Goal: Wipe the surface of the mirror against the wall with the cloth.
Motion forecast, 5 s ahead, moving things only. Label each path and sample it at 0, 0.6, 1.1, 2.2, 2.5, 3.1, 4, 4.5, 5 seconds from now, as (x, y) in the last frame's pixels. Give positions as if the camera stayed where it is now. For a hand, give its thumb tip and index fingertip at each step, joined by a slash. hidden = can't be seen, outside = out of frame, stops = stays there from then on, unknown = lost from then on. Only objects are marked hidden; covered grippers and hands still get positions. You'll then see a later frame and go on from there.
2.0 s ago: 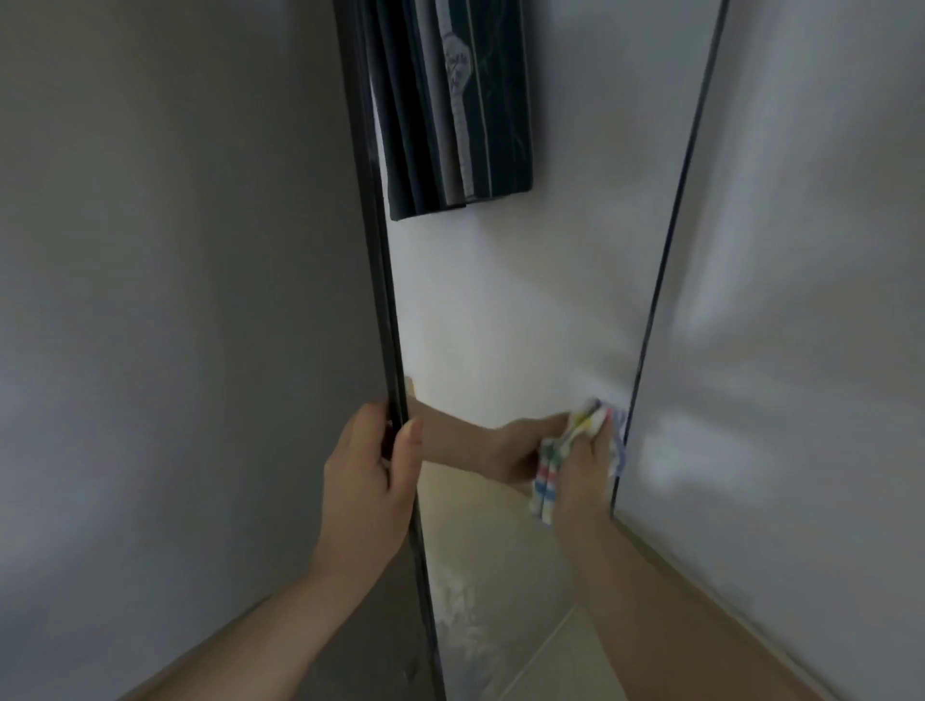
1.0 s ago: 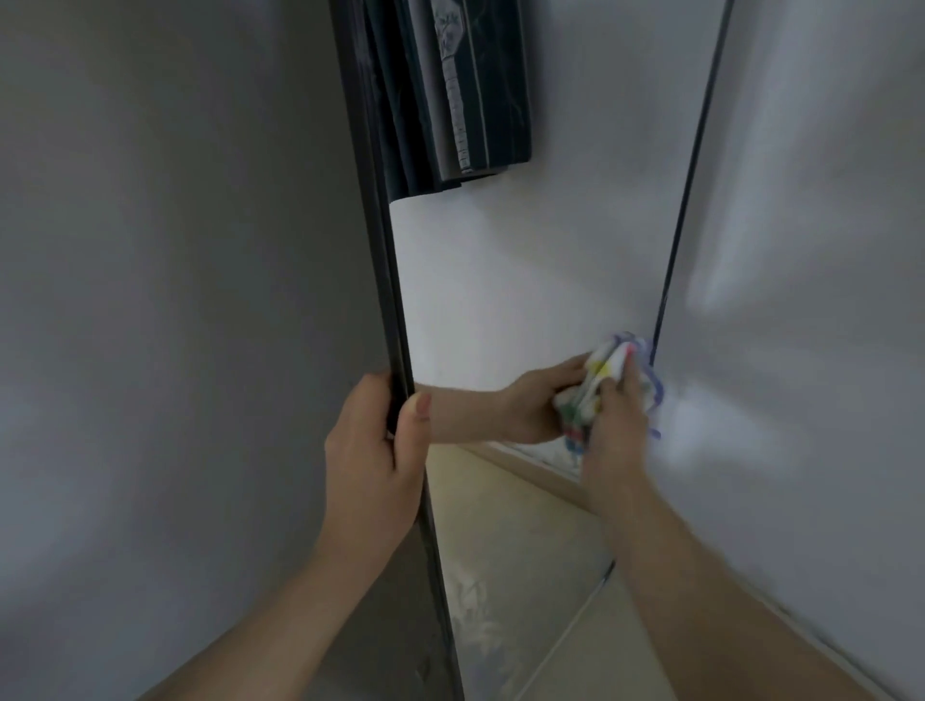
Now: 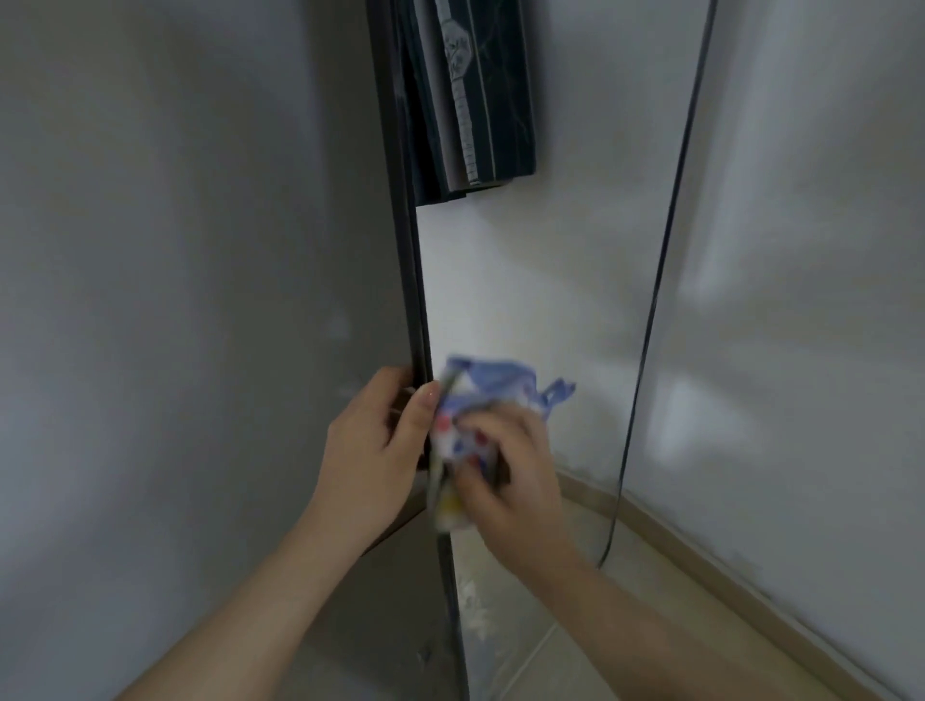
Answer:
polka-dot cloth with blue trim: (486, 416) (475, 521) (491, 477) (595, 414) (598, 430) (603, 460) (529, 447) (484, 555) (486, 554)
black-framed full-length mirror: (535, 289) (532, 299) (529, 320) (527, 341) (527, 345) (529, 350) (524, 344) (522, 345) (527, 353)
left hand: (430, 379)/(439, 401) (382, 369)/(436, 391) (456, 432)/(445, 437) (451, 449)/(452, 448) (452, 443)/(455, 439) (451, 443)/(453, 442) (447, 443)/(444, 449) (443, 450)/(447, 435) (461, 476)/(450, 477)
right hand: (463, 455)/(459, 420) (441, 554)/(438, 536) (482, 500)/(476, 485) (669, 421)/(699, 431) unknown

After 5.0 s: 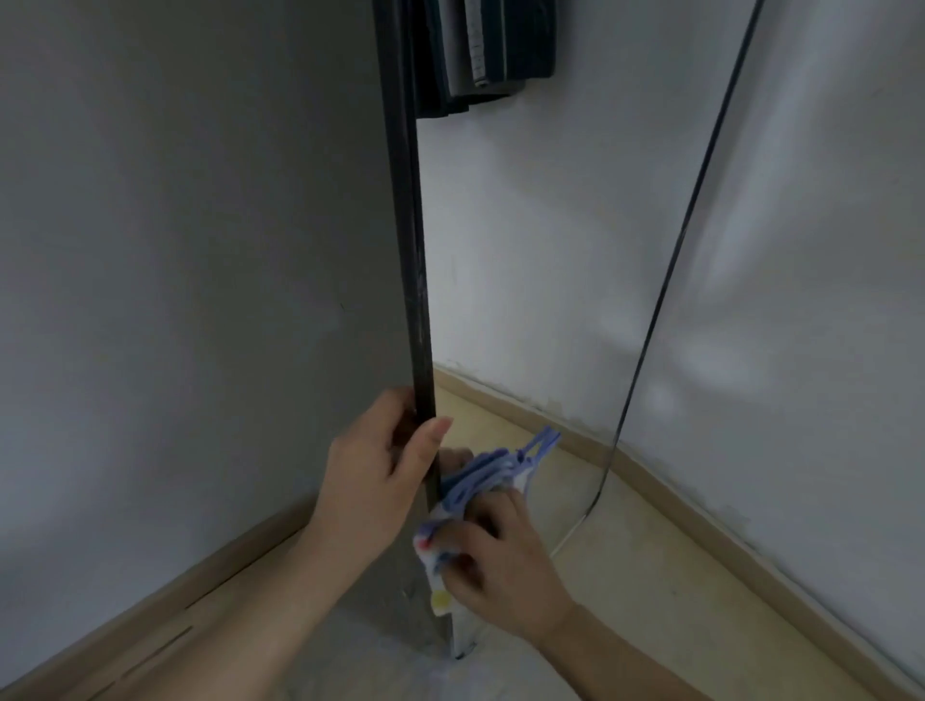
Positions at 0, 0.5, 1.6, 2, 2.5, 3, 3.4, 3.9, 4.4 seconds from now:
polka-dot cloth with blue trim: (477, 503) (522, 474) (498, 503) (534, 486) (600, 409) (599, 433) (556, 490) (521, 486) (462, 590)
black-framed full-length mirror: (541, 275) (532, 279) (537, 314) (535, 306) (538, 325) (535, 341) (537, 344) (541, 340) (535, 346)
left hand: (453, 419)/(441, 420) (448, 475)/(435, 483) (452, 499)/(438, 489) (452, 491)/(438, 493) (449, 496)/(438, 505) (450, 492)/(439, 510) (449, 493)/(437, 505) stops
right hand: (443, 543)/(435, 527) (535, 434)/(537, 438) (500, 479)/(506, 480) (541, 467)/(561, 433) (615, 380)/(605, 378) (623, 401)/(611, 403) (582, 451)/(558, 454) (476, 515)/(498, 468) (441, 611)/(450, 585)

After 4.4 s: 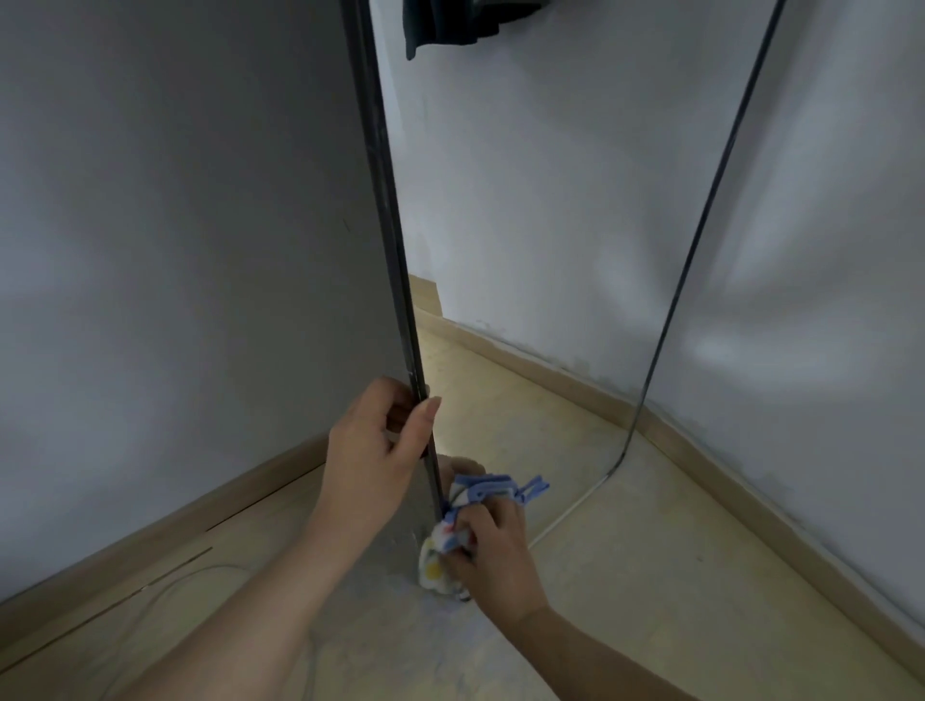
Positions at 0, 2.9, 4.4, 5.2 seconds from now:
polka-dot cloth with blue trim: (465, 528) (533, 514) (442, 539) (459, 467)
black-framed full-length mirror: (543, 246) (576, 257) (575, 247) (582, 154)
left hand: (436, 402)/(422, 419) (443, 427)/(433, 428) (448, 423)/(430, 445) (400, 402)/(410, 409)
right hand: (443, 546)/(453, 521) (563, 478)/(531, 481) (460, 508)/(440, 515) (470, 427)/(438, 430)

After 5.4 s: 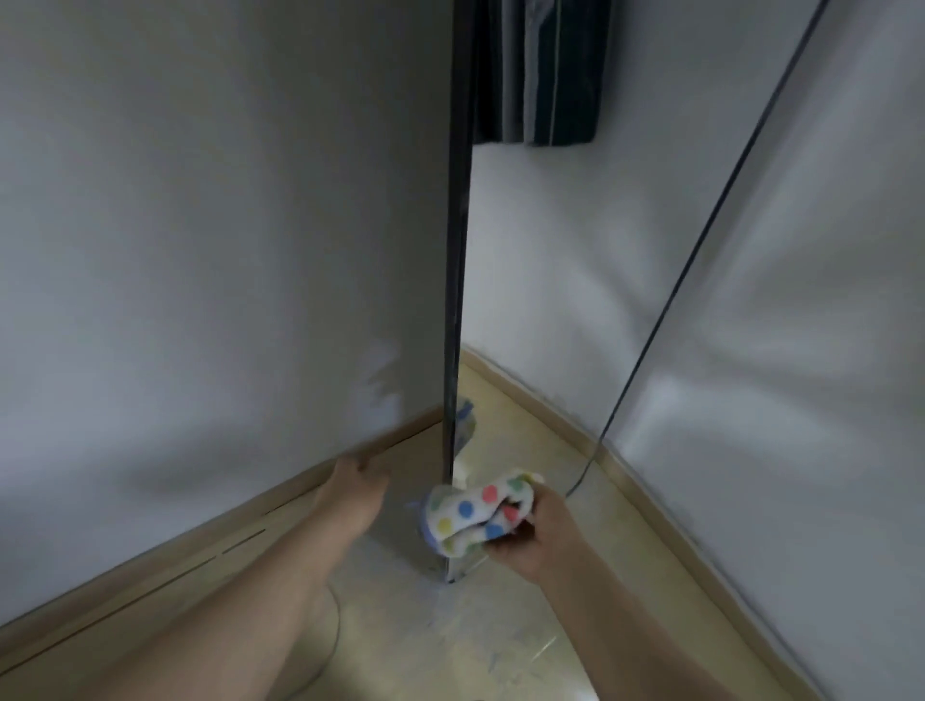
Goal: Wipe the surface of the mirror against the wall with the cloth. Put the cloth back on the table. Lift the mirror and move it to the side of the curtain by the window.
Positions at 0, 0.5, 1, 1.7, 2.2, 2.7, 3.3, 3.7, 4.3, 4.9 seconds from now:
polka-dot cloth with blue trim: (477, 513) (516, 262) (739, 118) outside hidden hidden hidden hidden hidden hidden
black-framed full-length mirror: (571, 253) (571, 253) (571, 253) (571, 253) (571, 253) (571, 253) (571, 253) (571, 253) outside outside
left hand: (387, 459)/(375, 467) (439, 97)/(449, 213) unknown
right hand: (500, 480)/(486, 485) (639, 184)/(535, 201) (825, 171)/(749, 203) unknown

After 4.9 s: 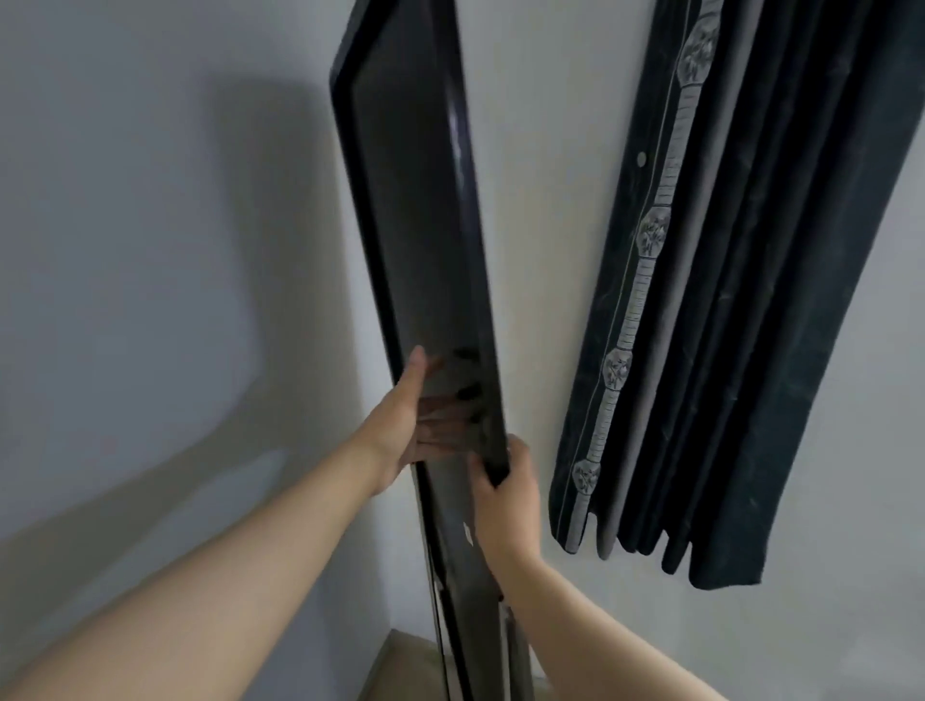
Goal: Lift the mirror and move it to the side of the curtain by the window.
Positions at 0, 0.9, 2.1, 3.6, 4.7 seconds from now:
black-framed full-length mirror: (448, 390) (474, 339) (558, 372) outside outside
left hand: (424, 348)/(459, 358) (383, 393)/(347, 402) (460, 347)/(461, 356) outside outside
right hand: (470, 453)/(493, 436) (576, 366)/(582, 377) (664, 375)/(661, 384) outside unknown

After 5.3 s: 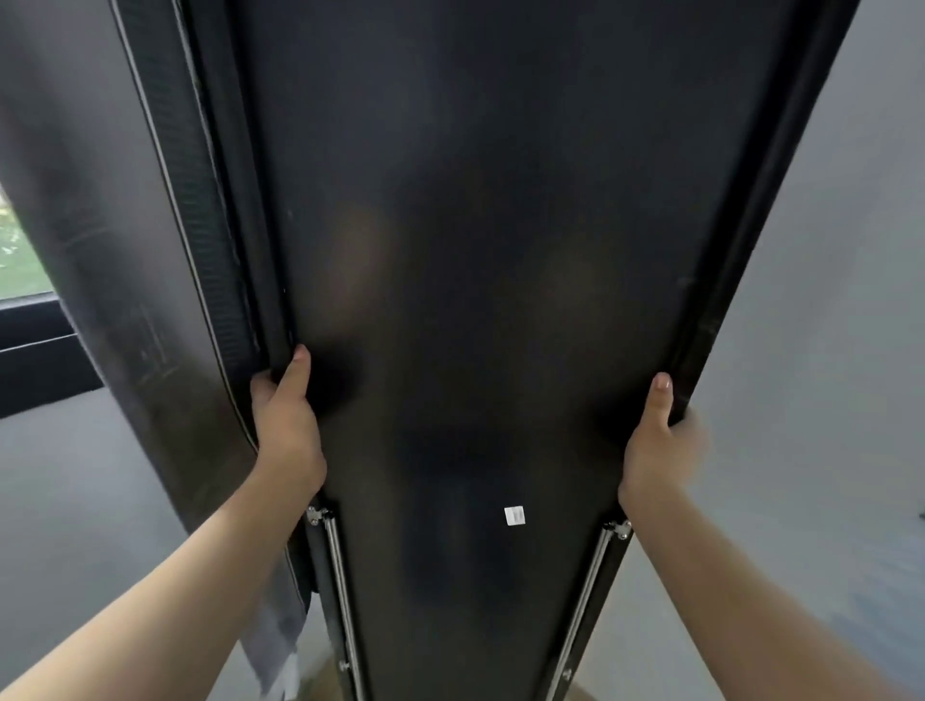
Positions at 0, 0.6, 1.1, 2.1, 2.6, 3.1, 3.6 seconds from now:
black-framed full-length mirror: (484, 354) (490, 319) (442, 317) (440, 299) (470, 312) (505, 318) (612, 273)
left hand: (300, 340)/(291, 348) (360, 348)/(347, 352) (310, 366)/(282, 369) (294, 380)/(312, 375) (290, 410)/(297, 402) (377, 421)/(388, 409) (492, 358)/(503, 364)
right hand: (670, 374)/(648, 394) (596, 314)/(587, 329) (543, 298)/(517, 318) (390, 272)/(414, 231) (289, 282)/(332, 250) (445, 277)/(466, 263) (626, 251)/(635, 261)

